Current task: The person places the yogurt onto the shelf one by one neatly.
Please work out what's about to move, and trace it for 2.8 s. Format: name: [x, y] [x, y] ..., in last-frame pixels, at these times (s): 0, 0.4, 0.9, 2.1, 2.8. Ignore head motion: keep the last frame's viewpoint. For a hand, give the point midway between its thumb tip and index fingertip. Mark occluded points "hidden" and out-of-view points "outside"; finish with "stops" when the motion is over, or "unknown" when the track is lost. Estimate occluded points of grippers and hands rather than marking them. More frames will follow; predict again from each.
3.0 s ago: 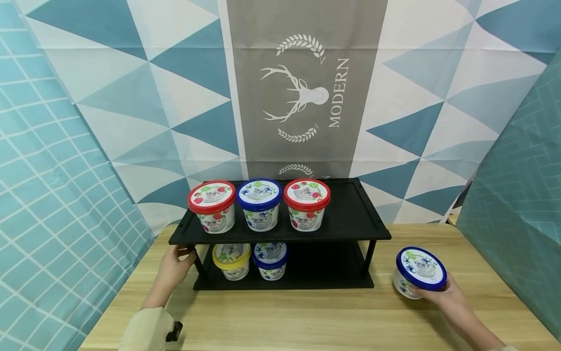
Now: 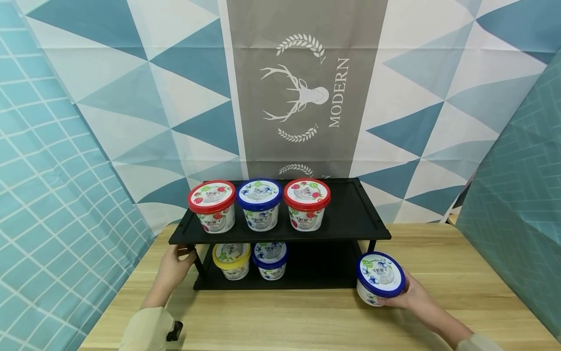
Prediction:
yogurt cup with blue lid: [380, 279] [370, 278] [357, 274] [328, 260] hidden
right hand: [381, 284] [371, 283] [357, 277] [326, 260] unknown

